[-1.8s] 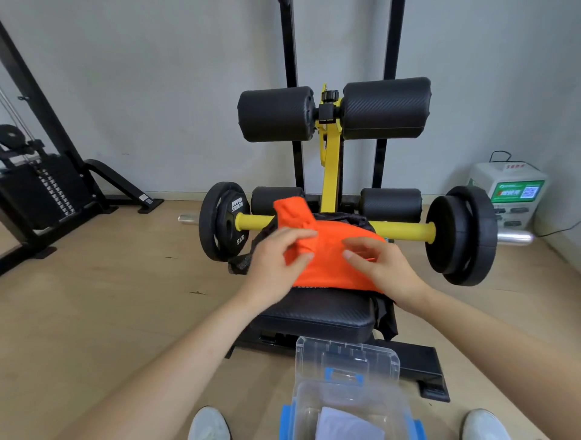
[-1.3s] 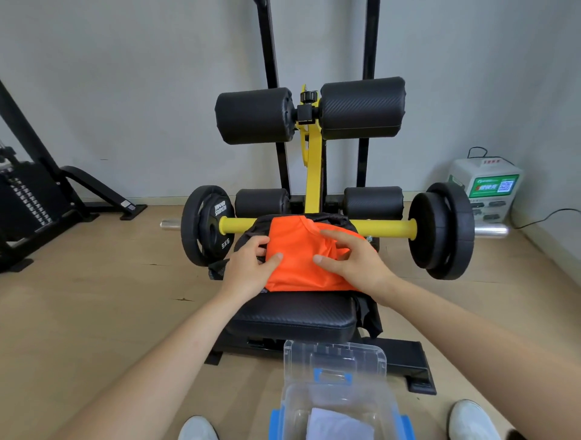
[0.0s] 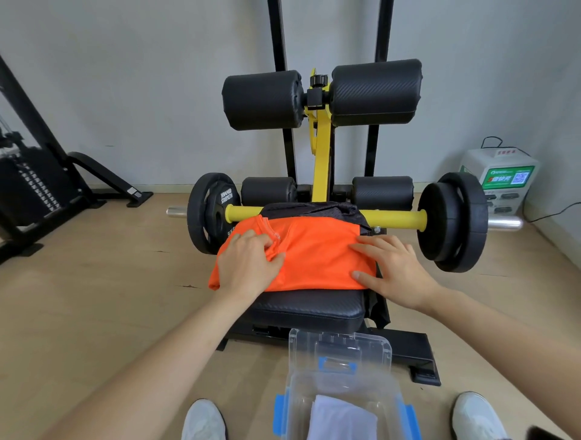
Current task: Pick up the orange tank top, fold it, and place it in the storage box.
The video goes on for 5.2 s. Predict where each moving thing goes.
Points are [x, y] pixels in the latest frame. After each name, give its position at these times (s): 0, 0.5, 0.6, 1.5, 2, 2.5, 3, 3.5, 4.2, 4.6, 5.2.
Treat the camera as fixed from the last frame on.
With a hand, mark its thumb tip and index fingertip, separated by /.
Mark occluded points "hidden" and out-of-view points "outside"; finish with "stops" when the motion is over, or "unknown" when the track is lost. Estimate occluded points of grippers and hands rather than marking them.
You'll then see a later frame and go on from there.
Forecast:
orange tank top: [307, 254] [322, 252] [330, 251] [307, 251] [299, 251] [321, 254] [323, 257] [321, 258] [330, 254] [359, 292] [363, 424]
left hand: [286, 251]/[272, 248] [322, 218]/[317, 229] [344, 226]/[338, 237] [275, 263]/[258, 249] [259, 258]/[254, 234] [295, 256]/[312, 225] [314, 282]/[307, 241] [291, 281]/[302, 263] [324, 274]/[309, 240] [342, 303]/[354, 267] [335, 417]/[333, 388]
right hand: [355, 273]/[351, 243] [354, 284]/[359, 234] [355, 285]/[366, 228] [331, 288]/[320, 261] [332, 287]/[320, 263] [343, 286]/[343, 238] [347, 285]/[337, 248] [333, 267]/[333, 258] [337, 291]/[337, 257] [386, 292]/[381, 265] [394, 421]/[384, 395]

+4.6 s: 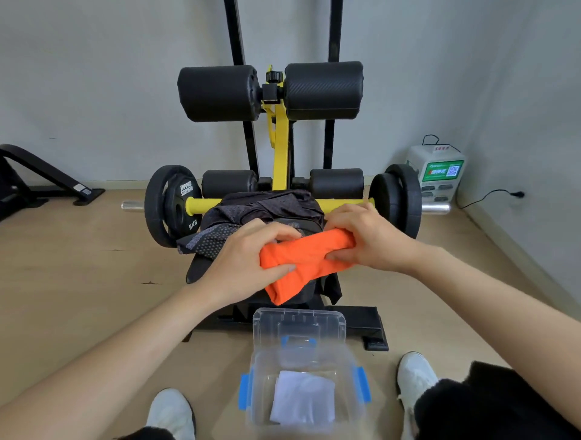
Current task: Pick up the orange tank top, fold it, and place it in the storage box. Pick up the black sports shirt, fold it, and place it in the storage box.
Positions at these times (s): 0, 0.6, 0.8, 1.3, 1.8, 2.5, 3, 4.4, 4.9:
orange tank top: [306, 259] [317, 380] [304, 374] [302, 412] stops
black sports shirt with grey pattern: [216, 239] [216, 239] [216, 239] [216, 239] [216, 239] [264, 239] [300, 256] [317, 341] [345, 346]
left hand: [292, 270]/[301, 237] [291, 376]/[290, 353] [277, 374]/[281, 354] [277, 400]/[283, 386] [288, 371]/[298, 361] [251, 250]/[237, 228] [288, 274]/[287, 268] [293, 296]/[298, 272] [345, 289]/[341, 269]
right hand: [330, 260]/[326, 238] [342, 373]/[334, 353] [324, 365]/[323, 347] [332, 388]/[327, 379] [347, 350]/[344, 344] [319, 256]/[318, 244] [308, 272]/[308, 243] [364, 232]/[368, 238] [342, 253]/[347, 255]

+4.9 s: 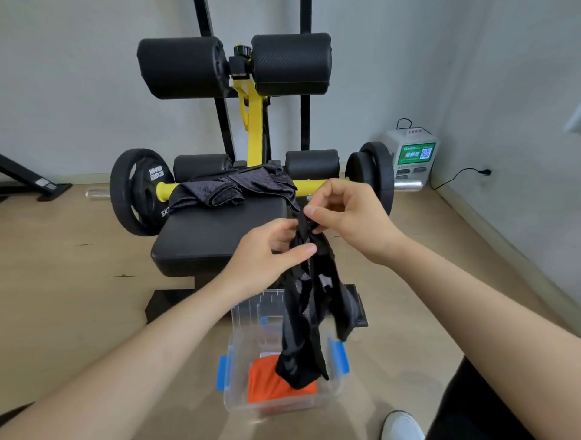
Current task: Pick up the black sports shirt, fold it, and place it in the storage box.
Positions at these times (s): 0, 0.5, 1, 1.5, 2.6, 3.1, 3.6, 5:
black sports shirt with grey pattern: [309, 295] [286, 286] [270, 277] [279, 288] [236, 302] [248, 301] [251, 295] [219, 293]
left hand: [312, 247]/[309, 229] [271, 201]/[271, 210] [235, 201]/[237, 198] [232, 217]/[232, 212] [197, 207]/[195, 203] [183, 212]/[184, 210] [122, 187]/[126, 188] [86, 191]/[95, 194]
right hand: [307, 210]/[313, 212] [292, 252]/[298, 240] [305, 238]/[313, 243] [308, 244]/[312, 244] [250, 326]/[266, 324] [314, 292]/[307, 291] [317, 223]/[339, 234] [295, 201]/[293, 200]

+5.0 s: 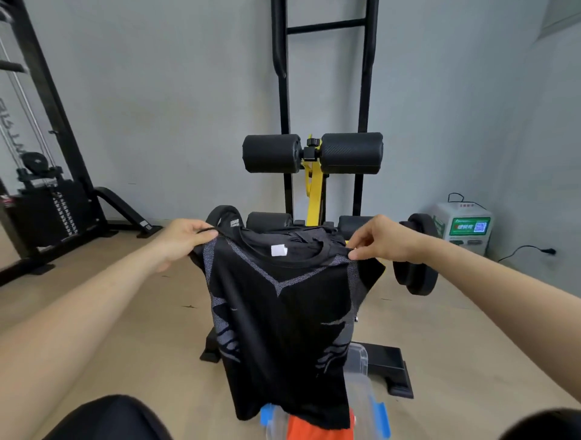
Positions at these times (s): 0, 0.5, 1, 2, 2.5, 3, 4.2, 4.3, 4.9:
black sports shirt with grey pattern: [286, 318] [285, 294] [286, 262] [289, 279] [291, 273] [303, 282] [299, 274] [297, 275] [301, 272]
left hand: [216, 234]/[220, 236] [227, 201]/[228, 204] [241, 179]/[237, 181] [238, 243]/[243, 245] [320, 295]/[326, 279] [320, 308]/[328, 287] [345, 311]/[337, 309] [337, 310]/[324, 311] [301, 310]/[295, 317]
right hand: [350, 254]/[348, 253] [342, 198]/[343, 203] [333, 174]/[334, 178] [342, 244]/[340, 242] [348, 318]/[351, 315] [371, 329]/[371, 323] [362, 282]/[362, 285] [365, 276]/[365, 279] [370, 259]/[369, 263]

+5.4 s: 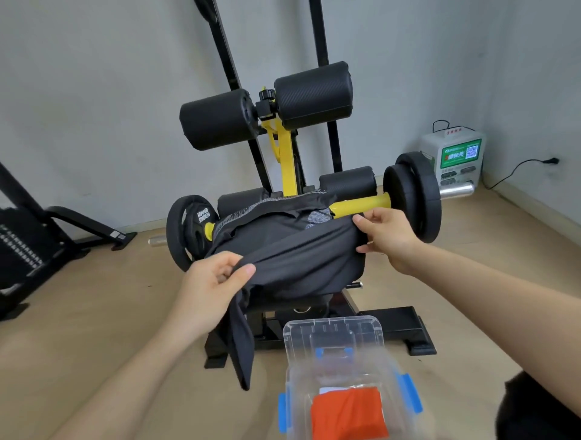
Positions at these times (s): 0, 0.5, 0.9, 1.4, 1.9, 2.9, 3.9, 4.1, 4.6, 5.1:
black sports shirt with grey pattern: [286, 254] [284, 239] [270, 249] [256, 246] [249, 251] [254, 249] [257, 247] [263, 246] [266, 238] [267, 262]
left hand: [250, 268]/[252, 272] [255, 208]/[257, 208] [234, 246]/[233, 235] [273, 306]/[254, 287] [184, 269]/[194, 278] [200, 311]/[201, 296] [214, 301]/[209, 283] [226, 293]/[226, 279] [213, 273]/[215, 273] [211, 306]/[210, 308]
right hand: [355, 216]/[358, 224] [345, 195]/[350, 198] [311, 222]/[309, 209] [271, 274]/[260, 255] [264, 274]/[250, 230] [268, 264]/[262, 247] [310, 269]/[300, 255] [319, 271]/[310, 259] [320, 252]/[320, 253] [336, 260]/[336, 262]

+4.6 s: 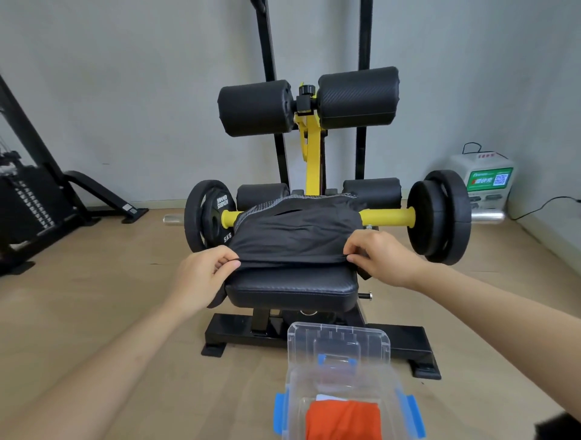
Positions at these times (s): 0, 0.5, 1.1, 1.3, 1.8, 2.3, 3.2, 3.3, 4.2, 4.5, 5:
black sports shirt with grey pattern: [295, 234] [298, 259] [296, 237] [295, 229] [298, 232] [312, 222] [311, 230] [312, 229] [310, 230] [307, 231] [291, 233]
left hand: [237, 261]/[238, 262] [237, 295]/[233, 296] [242, 204]/[246, 205] [245, 202]/[248, 204] [271, 205]/[271, 200] [328, 241]/[319, 218] [323, 240]/[318, 221] [324, 241]/[319, 222] [325, 240]/[318, 222] [328, 240]/[319, 221] [311, 254]/[308, 231]
right hand: [349, 257]/[349, 258] [369, 268]/[369, 270] [351, 194]/[348, 197] [344, 189]/[340, 191] [346, 214]/[347, 202] [366, 205]/[370, 210] [366, 251]/[376, 245] [378, 246]/[383, 242] [386, 241]/[378, 235] [387, 233]/[373, 224] [325, 221]/[342, 209]

